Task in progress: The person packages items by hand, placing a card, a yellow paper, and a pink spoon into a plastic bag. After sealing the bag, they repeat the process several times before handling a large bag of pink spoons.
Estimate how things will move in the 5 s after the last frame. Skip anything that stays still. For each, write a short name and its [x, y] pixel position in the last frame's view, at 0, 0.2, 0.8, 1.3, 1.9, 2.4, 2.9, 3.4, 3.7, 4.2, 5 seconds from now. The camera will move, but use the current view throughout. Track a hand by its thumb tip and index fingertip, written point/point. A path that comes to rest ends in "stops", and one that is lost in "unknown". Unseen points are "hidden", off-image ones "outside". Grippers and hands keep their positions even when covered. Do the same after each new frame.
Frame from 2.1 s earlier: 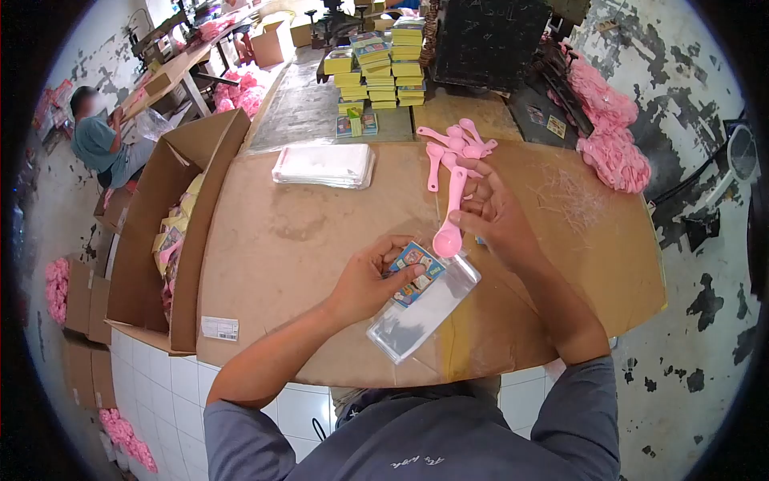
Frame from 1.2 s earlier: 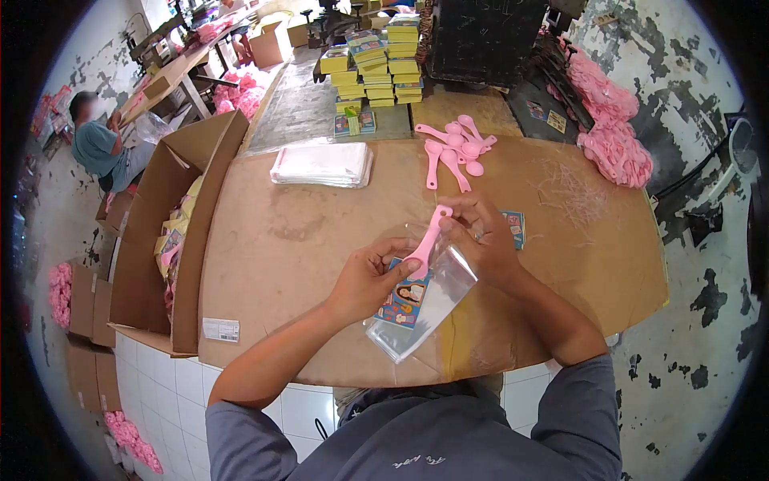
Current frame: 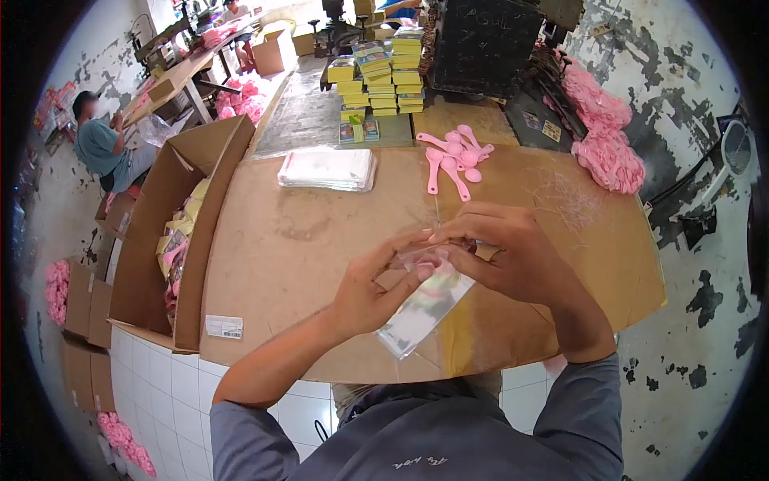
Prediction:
pink plastic spoon: [428, 261] hidden hidden hidden [420, 269] [422, 262] [424, 253] hidden hidden hidden [278, 141]
blue picture card with yellow back: [425, 272] [426, 304] [420, 325] [424, 321] [424, 297] [429, 290] [431, 277] [432, 281] [432, 280] [433, 280] [247, 152]
clear plastic bag: [425, 260] [424, 284] [424, 306] [429, 305] [425, 272] [429, 268] [428, 258] [432, 279] [432, 280] [433, 280] [254, 150]
left hand: [424, 276]/[425, 234] [417, 265]/[421, 233] [425, 287]/[429, 247] [428, 284]/[426, 247] [417, 263]/[416, 230] [419, 255]/[419, 232] [414, 255]/[421, 241] [405, 256]/[421, 246] [408, 259]/[419, 247] [413, 259]/[422, 247] [239, 178]/[255, 160]
right hand: [448, 254]/[444, 240] [449, 228]/[444, 209] [466, 199]/[468, 187] [441, 256]/[440, 243] [578, 198]/[571, 186] [480, 253]/[473, 225] [448, 253]/[440, 241] [454, 251]/[442, 245] [455, 249]/[444, 247] [451, 252]/[442, 246] [501, 211]/[497, 193]

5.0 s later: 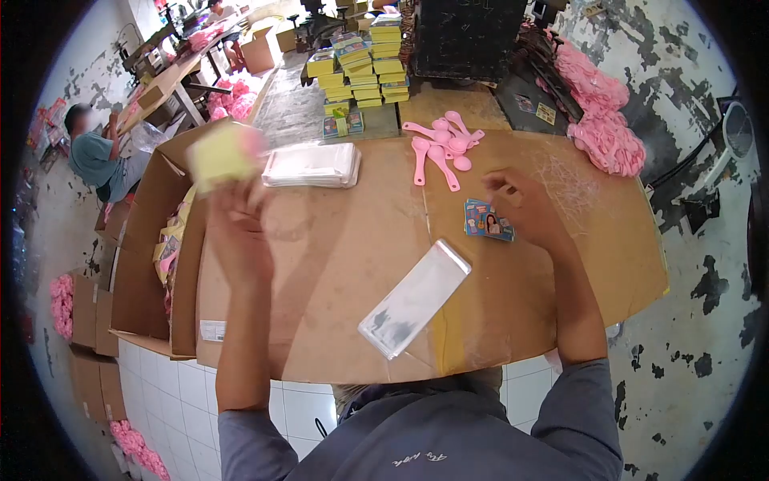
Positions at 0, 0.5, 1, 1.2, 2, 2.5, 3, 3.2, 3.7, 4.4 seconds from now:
pink plastic spoon: [445, 167] [445, 167] [445, 167] [445, 167] [445, 167] [442, 163] [442, 229] [440, 243] [395, 302] [426, 267]
blue picture card with yellow back: [489, 220] [488, 217] [453, 274] [443, 254] [416, 243] [385, 278] [380, 271] [389, 281] [393, 292] [395, 269]
clear plastic bag: [416, 297] [416, 298] [399, 282] [386, 287] [406, 275] [398, 275] [401, 272] [405, 276] [407, 287] [421, 260]
left hand: [212, 187]/[229, 166] [415, 278]/[408, 261] [391, 248]/[392, 236] [379, 240]/[380, 220] [404, 262]/[398, 228] [398, 255]/[396, 230] [398, 255]/[399, 233] [404, 262]/[409, 245] [407, 269]/[418, 257] [412, 278]/[415, 238]
right hand: [490, 201]/[486, 182] [497, 215]/[494, 202] [457, 266]/[450, 261] [449, 252]/[444, 243] [438, 242]/[432, 226] [451, 190]/[446, 176] [469, 221]/[458, 219] [463, 233]/[451, 232] [449, 259]/[419, 233] [438, 247]/[436, 235]

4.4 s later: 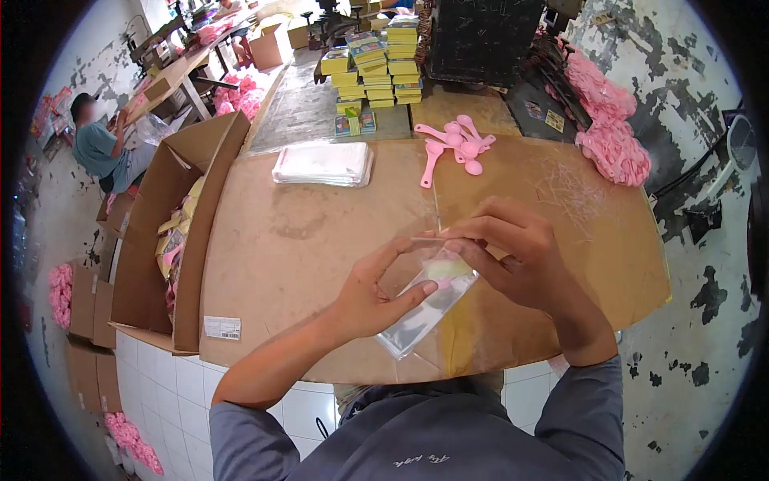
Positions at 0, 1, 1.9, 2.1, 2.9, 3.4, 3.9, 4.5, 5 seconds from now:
pink plastic spoon: [445, 269] hidden hidden hidden [421, 317] stops
blue picture card with yellow back: [442, 269] [422, 309] [423, 304] [424, 300] [423, 287] stops
clear plastic bag: [437, 262] [422, 298] [424, 282] [425, 277] [425, 267] stops
left hand: [428, 280]/[432, 240] [415, 269]/[417, 237] [415, 267]/[419, 234] [414, 263]/[416, 231] [410, 255]/[414, 232] [410, 258]/[416, 251] stops
right hand: [457, 250]/[456, 238] [437, 264]/[435, 242] [575, 194]/[569, 186] [589, 184]/[586, 163] [584, 177]/[577, 161] [599, 187]/[604, 186] [578, 175]/[577, 185] [582, 187]/[584, 193] [560, 194]/[557, 197]

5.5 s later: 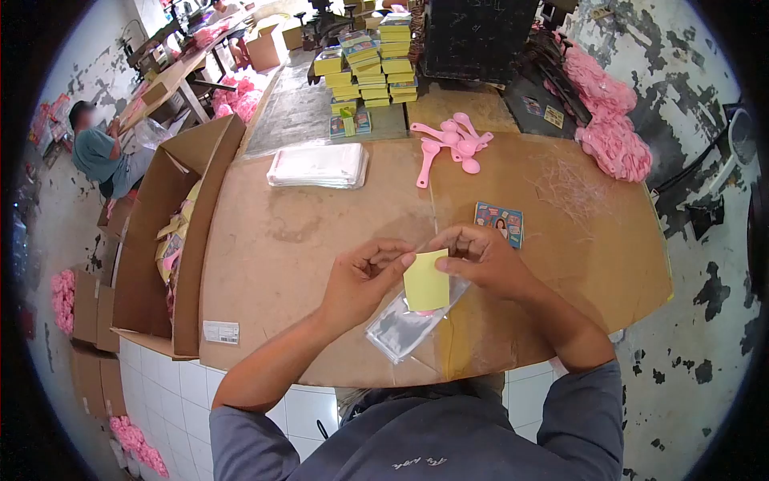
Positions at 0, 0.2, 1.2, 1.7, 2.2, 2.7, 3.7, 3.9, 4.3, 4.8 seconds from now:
pink plastic spoon: [425, 313] [425, 313] [427, 317] [426, 313] [410, 268] hidden hidden hidden hidden hidden
blue picture card with yellow back: [427, 280] [426, 281] [430, 281] [427, 275] [394, 227] hidden hidden hidden hidden hidden
clear plastic bag: [425, 271] [423, 259] [430, 283] [427, 278] [394, 227] hidden hidden hidden hidden hidden
blue picture card with yellow back: [499, 222] [499, 222] [499, 222] [499, 222] [499, 222] [499, 222] [492, 223] [458, 290] [442, 284] [457, 246]
clear plastic bag: hidden hidden hidden hidden [422, 302] [422, 302] [419, 300] [414, 300] [386, 253] [403, 299]
left hand: [407, 261]/[411, 250] [409, 260]/[413, 246] [401, 254]/[411, 251] [398, 252]/[405, 243] [376, 238]/[377, 229] [362, 220]/[360, 210] [409, 280]/[404, 272] [403, 275]/[403, 270] [389, 253]/[397, 246] [410, 270]/[411, 272]
right hand: [439, 264]/[429, 250] [444, 256]/[435, 248] [453, 256]/[444, 249] [446, 270]/[434, 246] [464, 244]/[456, 226] [508, 224]/[508, 205] [499, 217]/[498, 211] [468, 278]/[463, 273] [456, 276]/[449, 268] [465, 241]/[463, 229]

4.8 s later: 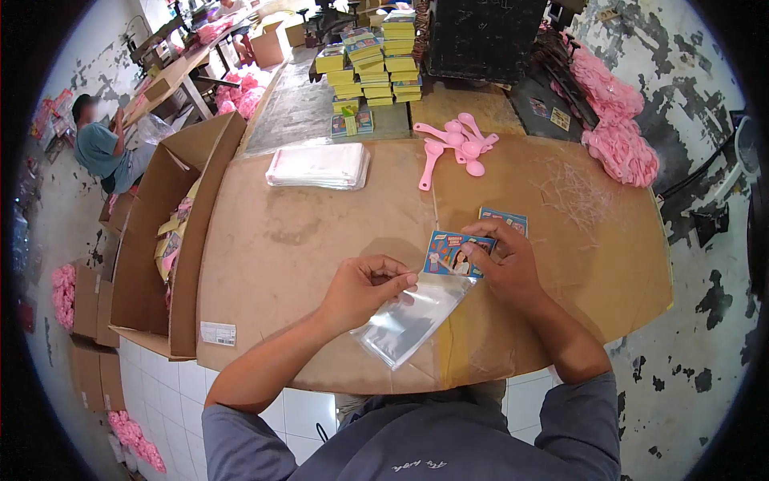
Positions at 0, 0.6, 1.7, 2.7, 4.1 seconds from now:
pink plastic spoon: [429, 164] [429, 164] [429, 164] [425, 177] [454, 229]
blue picture card with yellow back: [459, 255] [445, 285] [412, 287] [384, 314] [394, 312]
left hand: [410, 277]/[411, 279] [418, 291]/[417, 286] [414, 282]/[419, 265] [401, 269]/[406, 256] [412, 279]/[416, 265]
right hand: [467, 248]/[465, 235] [447, 275]/[441, 257] [447, 261]/[441, 246] [439, 193]/[419, 178] [468, 211]/[472, 180]

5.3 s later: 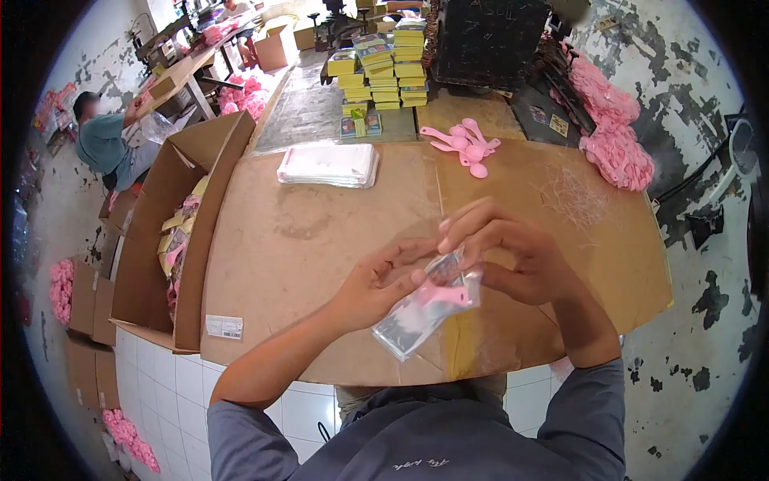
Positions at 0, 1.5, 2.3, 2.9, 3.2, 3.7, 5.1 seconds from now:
pink plastic spoon: [442, 295] [395, 282] hidden hidden hidden hidden [442, 307]
blue picture card with yellow back: [442, 274] hidden hidden [414, 280] [420, 279] [419, 272] [436, 278]
clear plastic bag: [442, 285] [415, 257] [423, 266] [416, 255] [421, 252] [419, 247] [436, 279]
left hand: [422, 274]/[434, 249] [419, 274]/[426, 241] [419, 279]/[432, 247] [402, 255]/[396, 213] [407, 252]/[411, 225] [404, 248]/[413, 244] [402, 247]/[417, 245]
right hand: [468, 278]/[468, 268] [448, 231]/[451, 218] [444, 261]/[449, 244] [581, 198]/[576, 191] [604, 196]/[598, 168] [547, 198]/[545, 177] [459, 251]/[449, 248]

